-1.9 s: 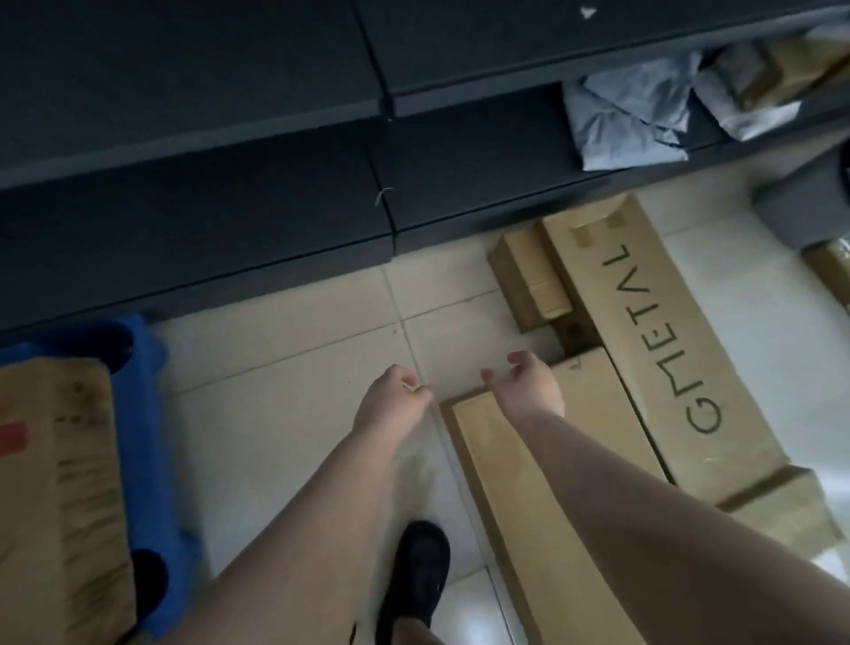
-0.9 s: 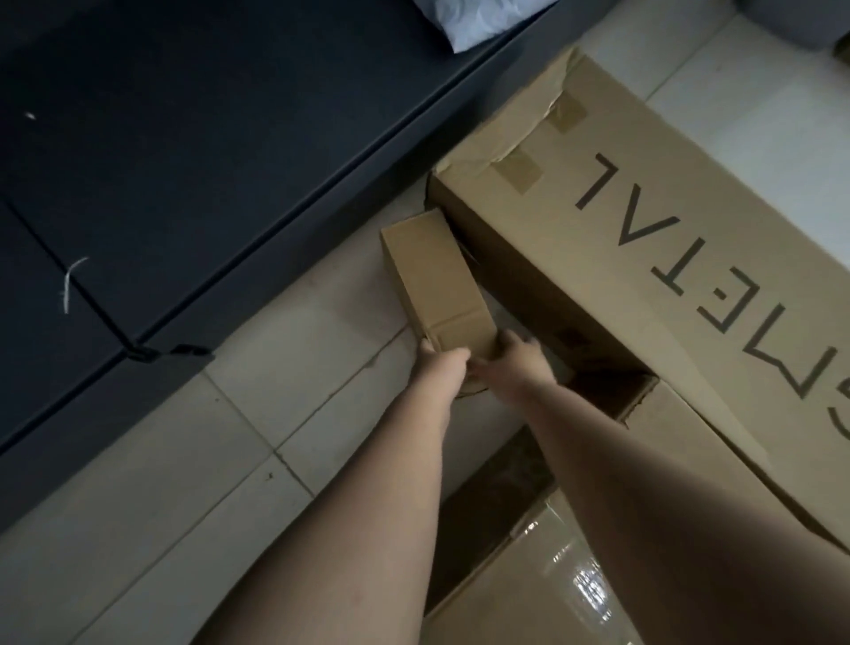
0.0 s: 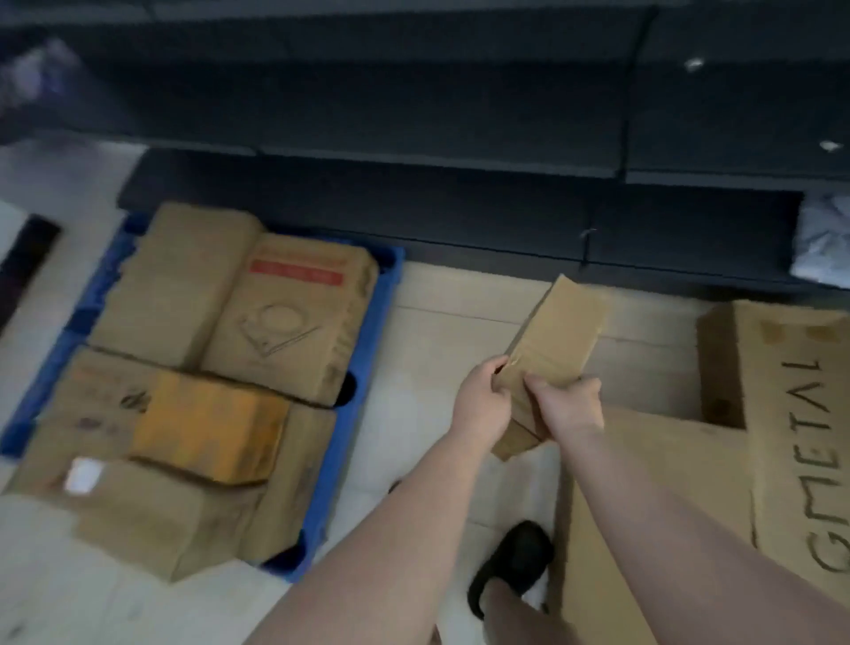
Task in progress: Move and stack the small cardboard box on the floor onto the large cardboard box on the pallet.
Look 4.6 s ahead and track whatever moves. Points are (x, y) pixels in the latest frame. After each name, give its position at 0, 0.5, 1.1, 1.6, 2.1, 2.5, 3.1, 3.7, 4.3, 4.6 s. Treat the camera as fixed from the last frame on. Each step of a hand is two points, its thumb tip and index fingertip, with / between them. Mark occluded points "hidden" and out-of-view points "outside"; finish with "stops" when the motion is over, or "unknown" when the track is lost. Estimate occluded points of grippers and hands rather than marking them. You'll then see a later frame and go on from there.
small narrow cardboard box: (551, 359) (254, 485) (268, 473) stops
large plain taped cardboard box: (664, 512) (664, 512) (664, 512) (664, 512) (664, 512) (664, 512) (664, 512) (612, 493) (575, 480) (515, 506)
left hand: (497, 395)/(507, 362) (216, 539)/(221, 510) (240, 551)/(237, 548) (245, 544)/(246, 538) (238, 551)/(242, 544) (329, 523)/(334, 512) (569, 636)/(556, 600) (528, 592)/(548, 566) (510, 503)/(487, 479) (448, 518)/(423, 499)
right hand: (525, 372)/(566, 382) (233, 519)/(271, 487) (243, 512)/(275, 479) (247, 504)/(275, 480) (248, 508)/(277, 485) (367, 517)/(409, 502) outside (556, 605)/(578, 574) (600, 574)/(638, 596) (583, 589)/(620, 599)

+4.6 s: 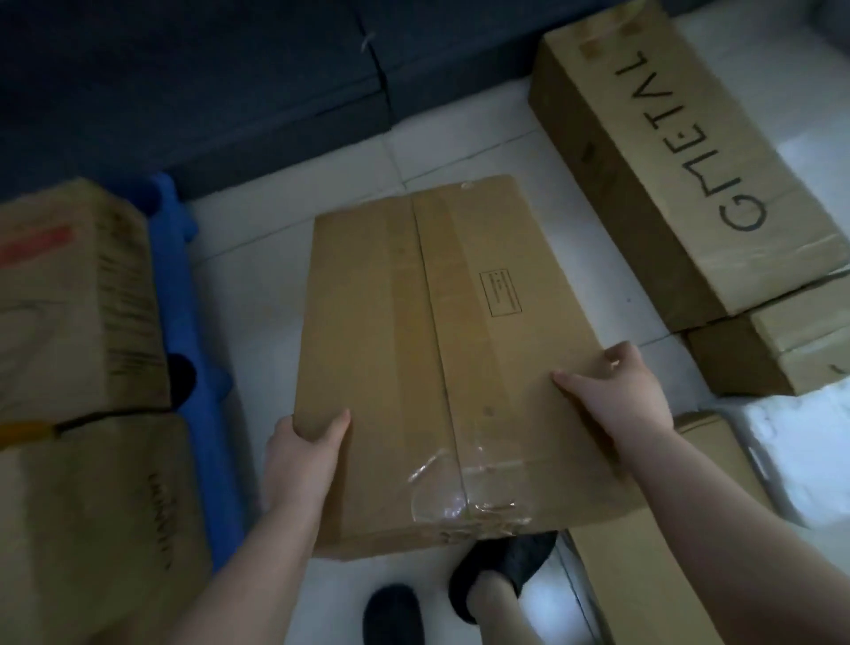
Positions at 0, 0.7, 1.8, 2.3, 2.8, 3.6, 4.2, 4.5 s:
large plain taped cardboard box: (449, 366) hidden outside outside outside outside outside outside

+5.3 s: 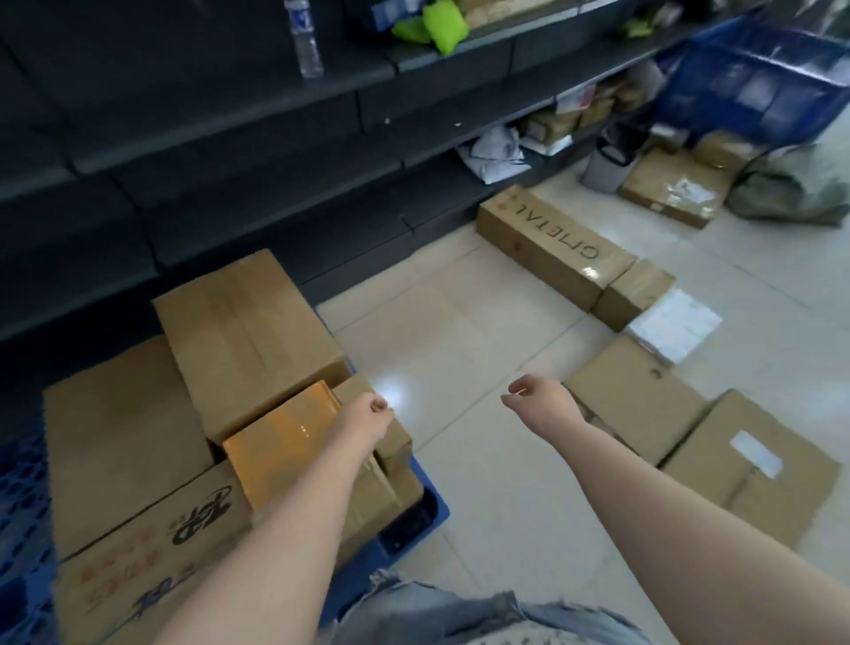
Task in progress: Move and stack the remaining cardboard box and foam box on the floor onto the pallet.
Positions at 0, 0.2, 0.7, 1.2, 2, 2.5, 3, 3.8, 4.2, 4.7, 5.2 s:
flat Huawei cardboard box: (637, 396) (637, 396) (637, 396) (641, 390) (660, 317) (648, 194) (364, 517) outside (118, 593) (165, 585) (172, 561)
left hand: (389, 408)/(388, 409) (531, 404)/(527, 408) (644, 359)/(631, 361) (606, 384)/(591, 372) (616, 292)/(587, 285) (600, 213)/(537, 221) outside outside outside outside (38, 595)/(33, 596)
right hand: (503, 395)/(509, 390) (671, 416)/(669, 416) (741, 392)/(747, 406) (656, 424)/(674, 444) (708, 347)/(728, 364) (743, 216)/(749, 216) (490, 439)/(499, 392) (143, 615)/(204, 560) (179, 568)/(232, 530) (192, 609)/(222, 553) (174, 559)/(215, 532)

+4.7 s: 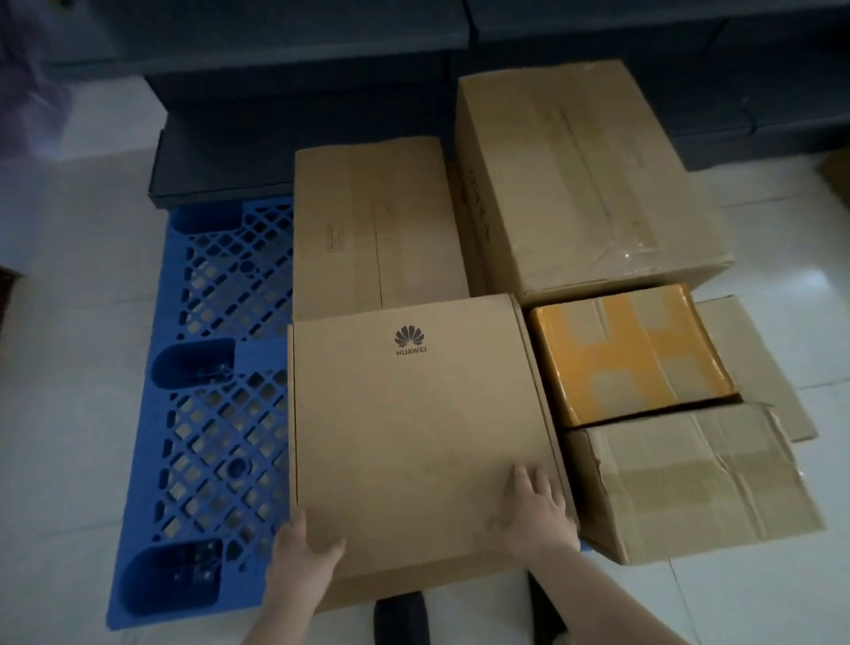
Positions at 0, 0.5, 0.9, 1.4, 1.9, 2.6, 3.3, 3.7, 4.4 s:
flat Huawei cardboard box: (422, 446) (443, 387) stops
left hand: (341, 528)/(294, 500) (609, 497)/(596, 491) unknown
right hand: (489, 510)/(521, 453) outside unknown

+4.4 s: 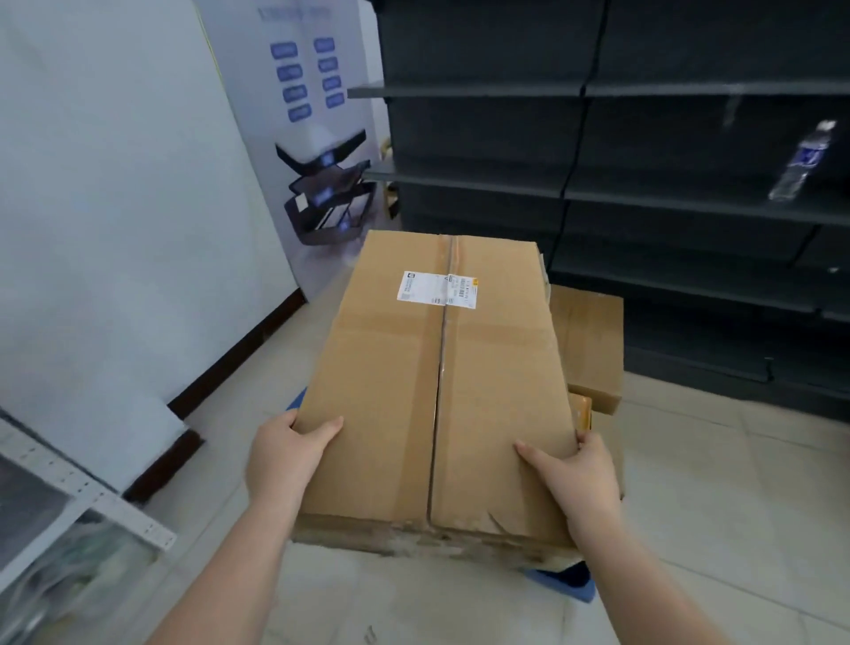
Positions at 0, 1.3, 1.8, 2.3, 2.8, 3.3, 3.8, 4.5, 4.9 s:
cardboard box with white shipping label: (441, 388) (457, 274) (467, 308) (464, 318) stops
left hand: (339, 411)/(321, 420) (416, 266)/(411, 265) (437, 304)/(427, 303) (431, 333)/(417, 322) (409, 376)/(385, 362) (389, 388)/(385, 389) (493, 372)/(491, 374) (775, 474)/(766, 471) outside
right hand: (513, 438)/(564, 431) (481, 290)/(497, 297) (489, 313)/(506, 323) (475, 344)/(502, 342) (414, 393)/(432, 370) (458, 381)/(468, 382) (534, 397)/(549, 399) outside outside

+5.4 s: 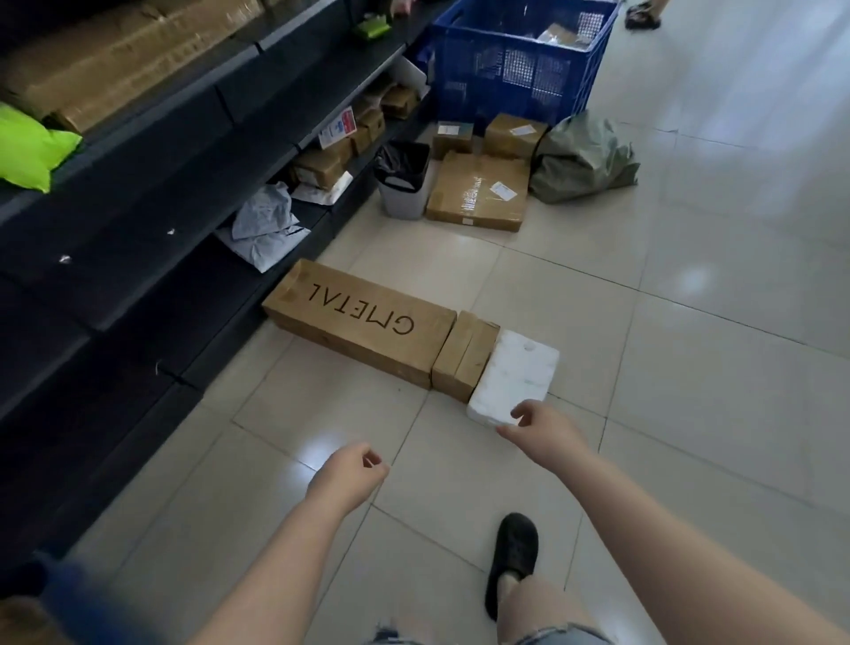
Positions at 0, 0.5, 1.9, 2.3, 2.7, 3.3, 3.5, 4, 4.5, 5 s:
long GMETAL cardboard box: (359, 319) (359, 319) (341, 357) (195, 427) outside outside outside outside outside outside
left hand: (383, 465)/(379, 471) (373, 336)/(367, 342) (315, 362)/(301, 373) (169, 479)/(140, 500) outside unknown
right hand: (496, 419)/(511, 410) (423, 299)/(437, 296) (364, 327)/(382, 314) (248, 355)/(254, 329) outside/(114, 610) outside outside outside outside outside

